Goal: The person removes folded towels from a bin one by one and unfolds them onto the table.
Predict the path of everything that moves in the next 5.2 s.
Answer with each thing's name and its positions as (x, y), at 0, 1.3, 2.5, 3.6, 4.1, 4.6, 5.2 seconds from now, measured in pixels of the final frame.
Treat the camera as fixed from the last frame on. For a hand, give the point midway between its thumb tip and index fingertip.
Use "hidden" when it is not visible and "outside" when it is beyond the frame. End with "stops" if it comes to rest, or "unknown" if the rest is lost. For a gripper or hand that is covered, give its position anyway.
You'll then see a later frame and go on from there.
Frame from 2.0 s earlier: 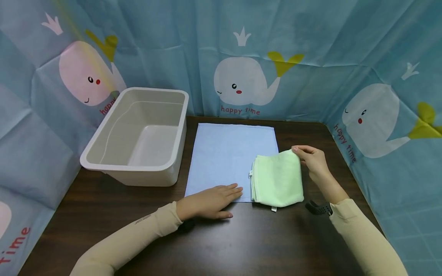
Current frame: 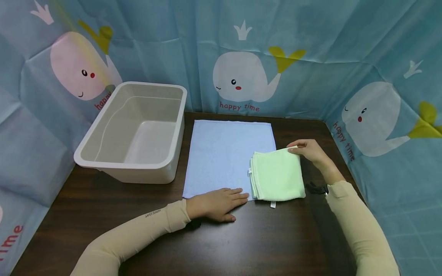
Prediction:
light green towel: (278, 176) (281, 156) (282, 154) (286, 157) (293, 157) (297, 157) (296, 160)
left hand: (238, 211) (244, 205) (254, 187) (256, 188) (257, 188) (257, 187) (252, 178)
right hand: (285, 149) (289, 135) (263, 173) (310, 142) (330, 148) (340, 161) (341, 174)

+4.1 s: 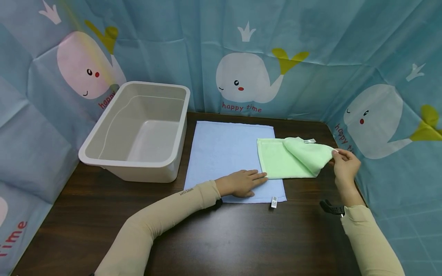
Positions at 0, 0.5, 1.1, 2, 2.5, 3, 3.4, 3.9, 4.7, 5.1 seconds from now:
light green towel: (294, 158) (299, 158) (297, 161) (296, 162) (296, 162) (297, 162) (296, 162) (295, 163) (296, 161) (292, 170)
left hand: (258, 188) (259, 188) (253, 178) unknown
right hand: (332, 150) (341, 162) (342, 176) (336, 166) (270, 141) (254, 143) (257, 143) (263, 152) (271, 181) (270, 203)

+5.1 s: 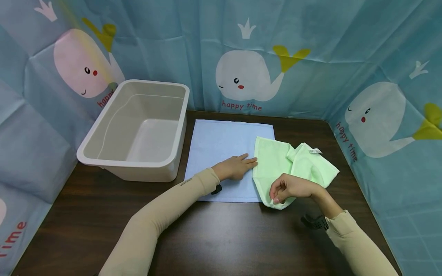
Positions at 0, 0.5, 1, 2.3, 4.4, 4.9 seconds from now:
light green towel: (293, 169) (291, 173) (289, 176) (290, 176) (301, 186) (301, 185)
right hand: (270, 203) (261, 216) (285, 157) (298, 149) (338, 174) (295, 144)

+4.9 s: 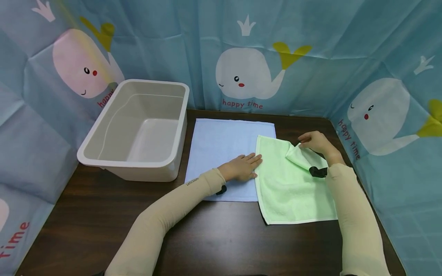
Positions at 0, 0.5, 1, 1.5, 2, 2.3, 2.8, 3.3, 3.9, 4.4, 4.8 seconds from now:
light green towel: (303, 183) (302, 182) (304, 177) (303, 178) (303, 179) (303, 179) (303, 178) (302, 177) (299, 173) stops
right hand: (297, 142) (308, 140) (330, 129) (327, 135) (313, 121) (267, 128) (256, 134) (254, 129) (250, 127) (277, 124) (312, 134)

